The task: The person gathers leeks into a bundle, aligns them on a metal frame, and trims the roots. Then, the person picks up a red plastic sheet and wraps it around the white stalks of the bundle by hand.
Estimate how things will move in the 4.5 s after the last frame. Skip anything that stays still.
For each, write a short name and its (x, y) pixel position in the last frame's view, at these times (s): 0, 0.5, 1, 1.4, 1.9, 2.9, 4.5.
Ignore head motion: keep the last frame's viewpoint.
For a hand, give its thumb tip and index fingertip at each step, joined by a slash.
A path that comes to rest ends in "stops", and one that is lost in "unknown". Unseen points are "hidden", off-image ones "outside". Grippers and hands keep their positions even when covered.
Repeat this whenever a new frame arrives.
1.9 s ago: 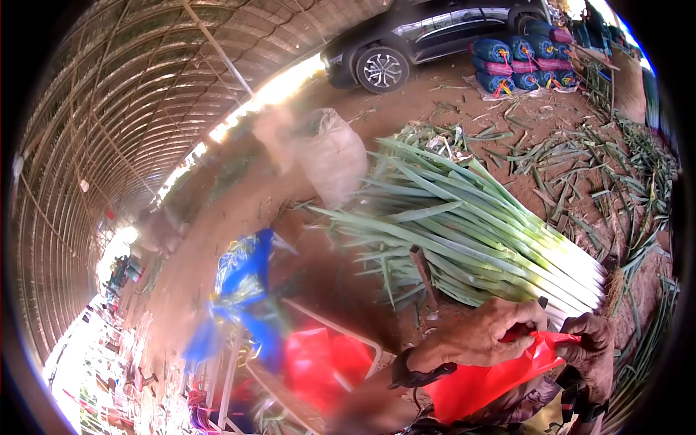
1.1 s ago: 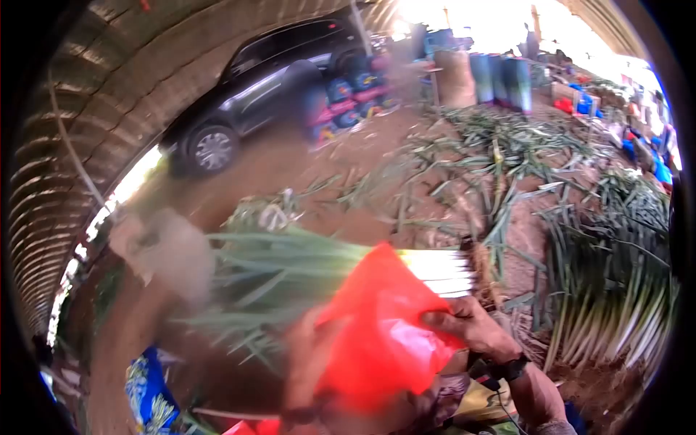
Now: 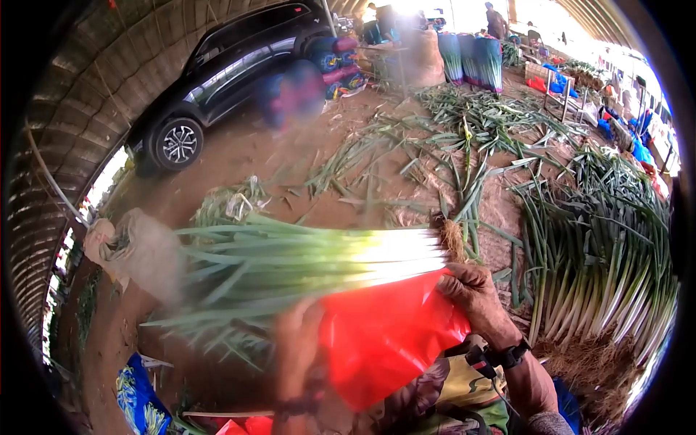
red plastic bag: (389, 335) (405, 332) (422, 334) (426, 320) (482, 326) (468, 319) (394, 291)
red plastic bag: hidden hidden hidden hidden (261, 402) (251, 422) hidden
left hand: (317, 304)/(318, 302) (343, 305)/(342, 302) (365, 320)/(361, 315) (332, 323)/(331, 321) (215, 416)/(208, 413) (316, 360)/(295, 336) (359, 249)/(355, 243)
right hand: (442, 281)/(433, 293) (464, 264)/(457, 278) (485, 259)/(475, 271) (521, 248)/(512, 254) (562, 243)/(551, 235) (534, 225)/(523, 232) (445, 314)/(456, 280)

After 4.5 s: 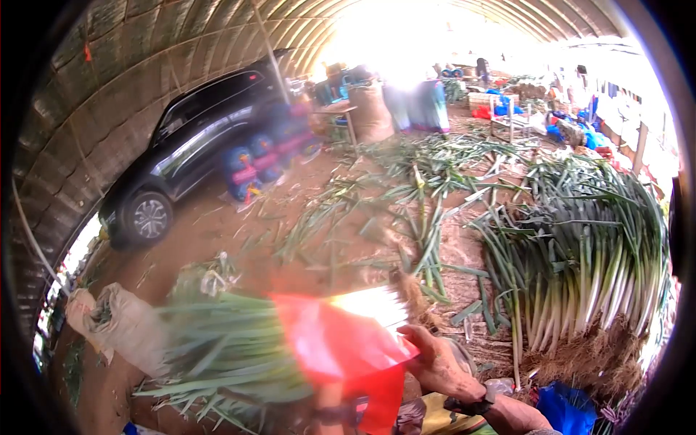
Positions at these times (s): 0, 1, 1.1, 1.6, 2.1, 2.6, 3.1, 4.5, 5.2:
red plastic bag: (348, 348) (388, 364) (386, 365) (390, 365) (381, 367) (382, 358) (396, 360) (429, 369) (409, 349)
left hand: (312, 318)/(309, 312) (321, 338)/(325, 321) (320, 330)/(327, 323) (326, 322)/(322, 316) (319, 328)/(317, 327) (317, 324)/(311, 321) (360, 342)/(343, 323) (413, 359)/(414, 354) (385, 326)/(370, 308)
right hand: (398, 360)/(403, 330) (448, 317)/(438, 313) (436, 332)/(428, 326) (431, 346)/(423, 343) (424, 352)/(419, 355) (421, 356)/(415, 356) (425, 342)/(420, 330) (441, 335)/(434, 323) (425, 352)/(427, 344)

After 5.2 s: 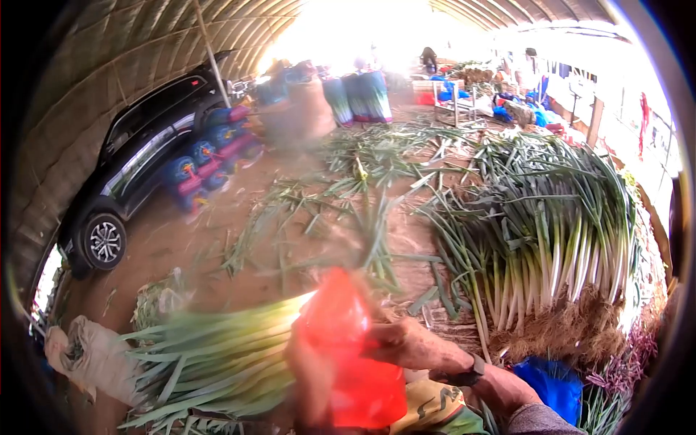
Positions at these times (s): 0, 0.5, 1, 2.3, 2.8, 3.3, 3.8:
red plastic bag: (353, 353) (333, 358) (334, 333) (292, 359) (299, 344) (292, 352) (286, 357)
metal frame end plate with rails: hidden hidden hidden (370, 301) (370, 313) (366, 310) (442, 255)
left hand: (327, 331)/(309, 314) (300, 334)/(290, 307) (260, 343)/(255, 349) (219, 285)/(224, 282) (279, 279)/(279, 284) (274, 285)/(276, 286) (269, 285)/(272, 288)
right hand: (369, 356)/(370, 348) (361, 355)/(354, 345) (398, 308)/(398, 299) (411, 305)/(411, 313) (385, 313)/(380, 321) (386, 312)/(383, 322) (455, 265)/(448, 274)

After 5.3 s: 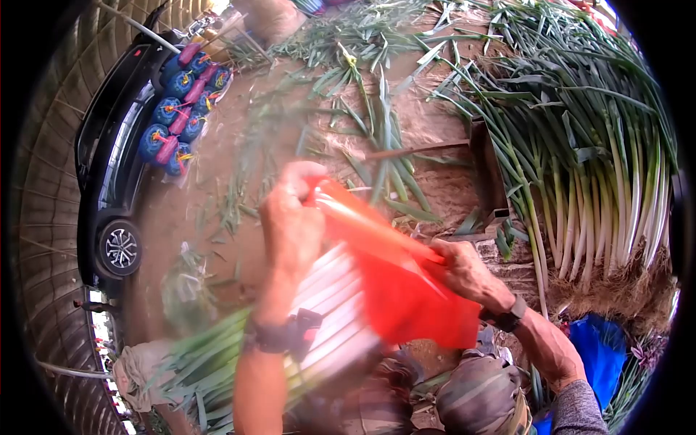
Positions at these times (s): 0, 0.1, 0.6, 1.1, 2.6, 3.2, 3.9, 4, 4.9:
red plastic bag: (397, 272) (396, 252) (386, 189) (385, 186) (413, 270) (412, 268) (411, 266) (410, 263) (400, 251)
left hand: (309, 205)/(315, 173) (298, 197)/(297, 172) (283, 211)/(292, 204) (303, 203)/(312, 201) (343, 237)/(336, 237) (343, 233)/(340, 234) (341, 235)/(332, 238) (338, 232)/(330, 235) (343, 226)/(340, 227)
right hand: (429, 263)/(428, 254) (456, 263)/(460, 259) (485, 174)/(467, 184) (434, 194)/(418, 194) (423, 318)/(419, 316) (428, 304)/(424, 305) (435, 305)/(434, 308) (435, 305)/(433, 307) (431, 309)/(441, 310)

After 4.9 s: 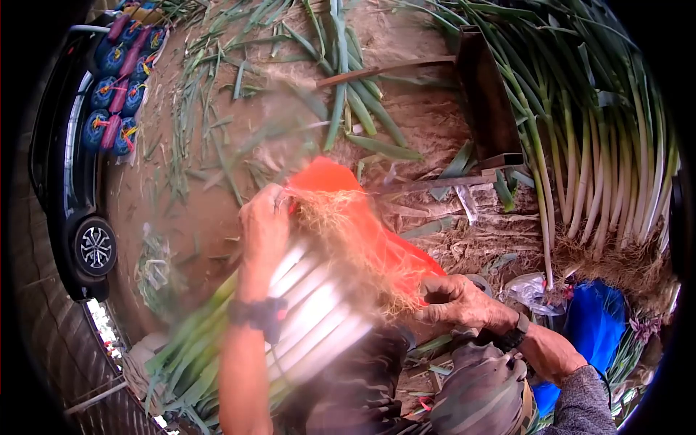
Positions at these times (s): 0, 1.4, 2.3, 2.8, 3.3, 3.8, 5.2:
red plastic bag: (370, 228) (359, 275) (357, 270) (358, 272) (355, 267) (359, 253) (368, 245)
left hand: (282, 195)/(279, 196) (343, 301)/(344, 288) (312, 282)/(313, 278) (385, 327)/(384, 320) (396, 343)/(398, 346) (388, 319)/(393, 311) (402, 323)/(398, 319)
right hand: (422, 315)/(435, 314) (405, 367)/(407, 357) (412, 351)/(421, 342) (415, 359)/(419, 351) (417, 357)/(409, 348) (413, 349)/(411, 345) (412, 348)/(401, 341)

